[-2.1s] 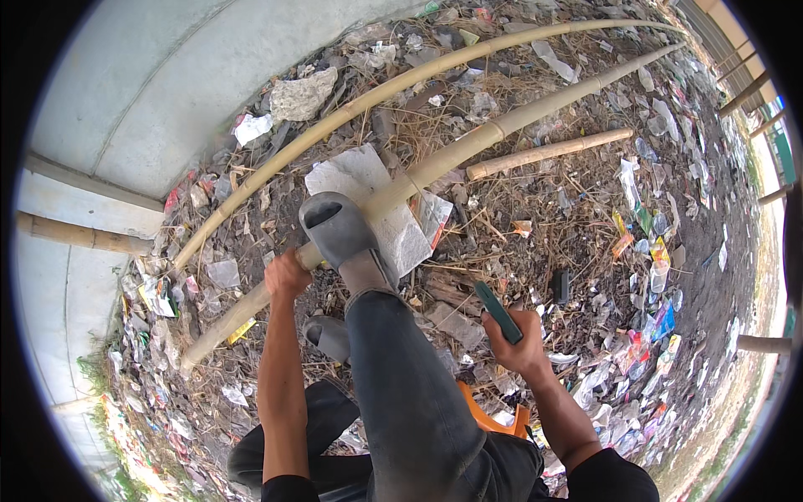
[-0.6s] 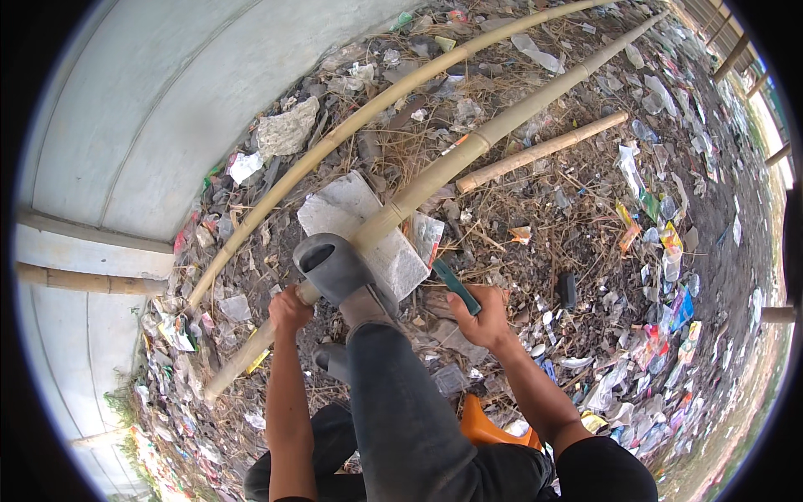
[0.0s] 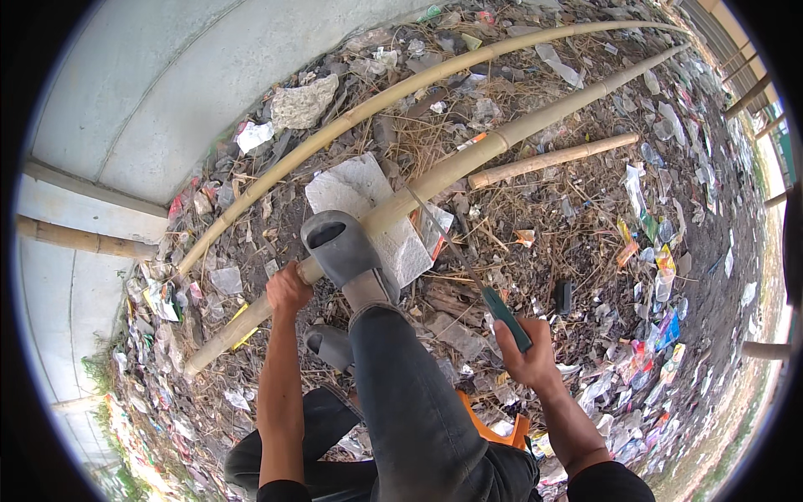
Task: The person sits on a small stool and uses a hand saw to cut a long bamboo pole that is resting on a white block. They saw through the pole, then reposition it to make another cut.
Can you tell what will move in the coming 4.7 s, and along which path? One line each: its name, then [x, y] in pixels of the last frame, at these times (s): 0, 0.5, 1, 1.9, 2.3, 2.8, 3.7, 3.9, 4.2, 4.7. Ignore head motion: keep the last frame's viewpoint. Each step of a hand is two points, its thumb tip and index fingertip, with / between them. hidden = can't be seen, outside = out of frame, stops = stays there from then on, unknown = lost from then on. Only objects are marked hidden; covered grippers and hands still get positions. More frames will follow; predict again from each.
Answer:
hand saw with green handle: [467, 266] [427, 205] [424, 207] [448, 226] [456, 236] [460, 236] [470, 245] [457, 229] [463, 248] [476, 256]
right hand: [490, 317]/[500, 337] [440, 243]/[447, 256] [438, 249]/[448, 254] [474, 277]/[481, 291] [482, 283]/[494, 300] [494, 284]/[505, 304] [503, 295]/[512, 312] [491, 276]/[501, 293] [495, 300]/[506, 317] [511, 312]/[518, 329]

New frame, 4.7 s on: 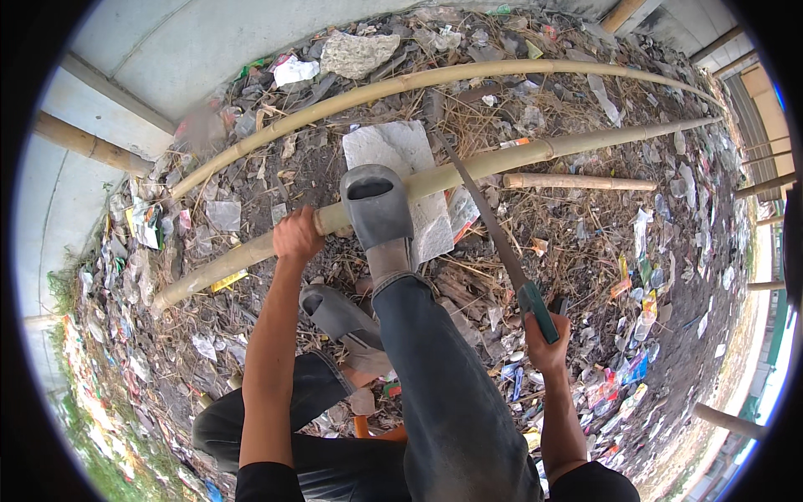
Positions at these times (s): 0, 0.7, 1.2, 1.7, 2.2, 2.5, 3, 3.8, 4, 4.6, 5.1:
hand saw with green handle: [506, 251] [498, 254] [499, 266] [495, 267] [474, 223] [480, 210] [481, 238] [465, 178] [484, 270] [498, 250] [487, 234]
right hand: [527, 312]/[529, 329] [514, 308]/[514, 324] [515, 321]/[514, 334] [509, 327]/[508, 342] [486, 277]/[488, 286] [491, 258]/[493, 265] [492, 287]/[492, 294] [472, 228]/[473, 235] [495, 322]/[495, 330] [513, 308]/[513, 324] [497, 286]/[498, 299]

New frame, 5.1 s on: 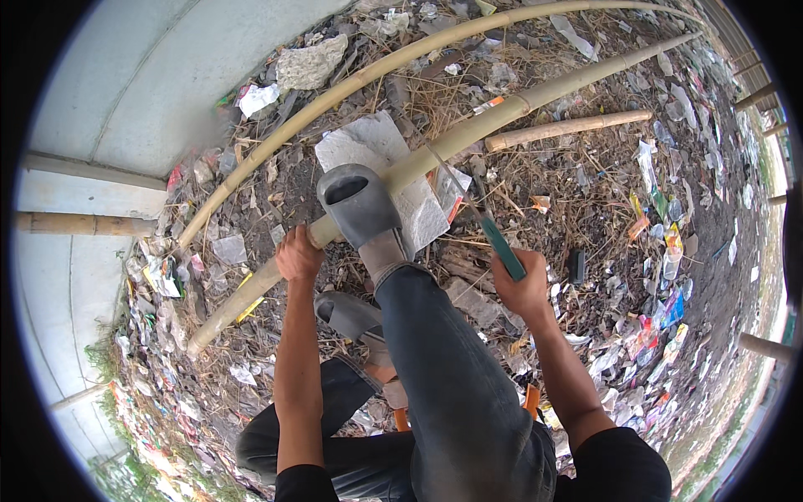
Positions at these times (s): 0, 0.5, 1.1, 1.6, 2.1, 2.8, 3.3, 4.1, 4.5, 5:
hand saw with green handle: [473, 206] [470, 203] [444, 174] [483, 211] [438, 144] [475, 164] [484, 224] [447, 174] [462, 151] [502, 195]
right hand: [495, 257]/[500, 270] [489, 251]/[493, 263] [482, 238]/[483, 241] [507, 269]/[510, 276] [457, 173]/[463, 184] [487, 229]/[489, 241] [505, 279]/[509, 286] [463, 216]/[465, 220] [462, 209]/[466, 221] [525, 270]/[530, 280]

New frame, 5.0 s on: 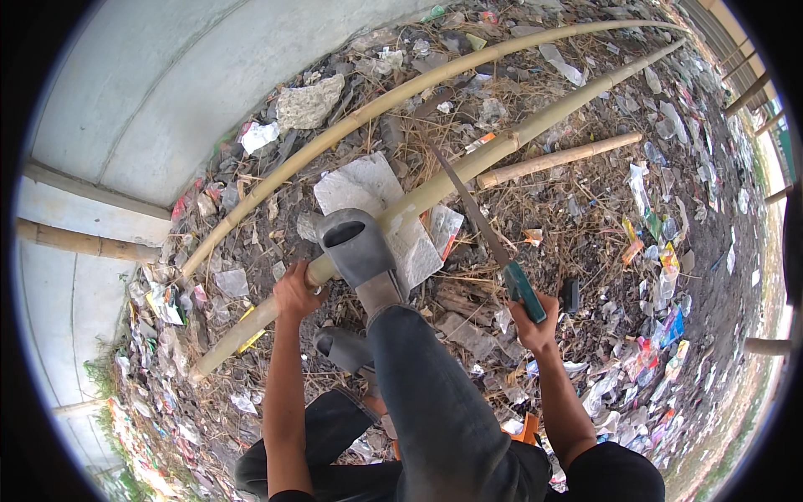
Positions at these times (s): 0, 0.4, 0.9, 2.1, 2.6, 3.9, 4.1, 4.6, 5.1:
hand saw with green handle: [489, 233] [479, 227] [475, 236] [482, 254] [477, 258] [475, 250] [474, 242] [497, 287] [496, 284]
right hand: [513, 304]/[519, 313] [500, 294]/[509, 301] [495, 305]/[504, 313] [511, 303]/[518, 314] [514, 310]/[521, 326] [504, 299]/[509, 313] [502, 285]/[510, 301] [530, 342]/[534, 354] [527, 345]/[528, 357]

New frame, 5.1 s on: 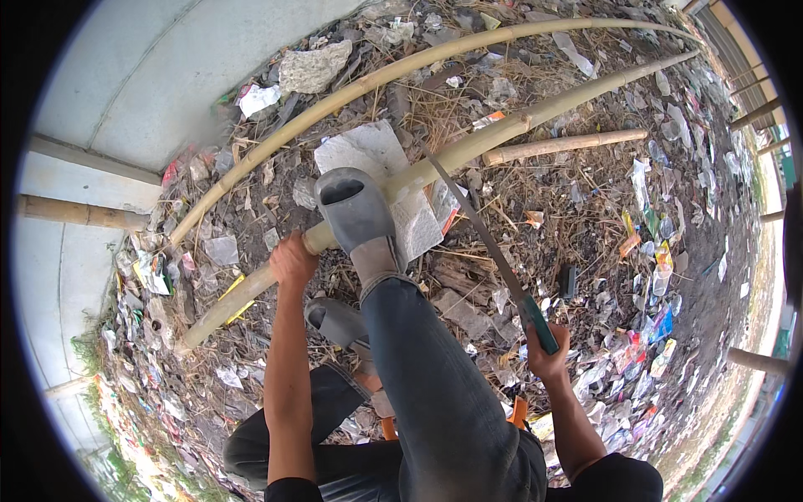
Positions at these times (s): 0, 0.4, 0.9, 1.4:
hand saw with green handle: [501, 261] [446, 175] [435, 164] [468, 195]
right hand: [529, 326]/[528, 339] [465, 225]/[472, 236] [453, 214]/[461, 222] [492, 243]/[495, 254]

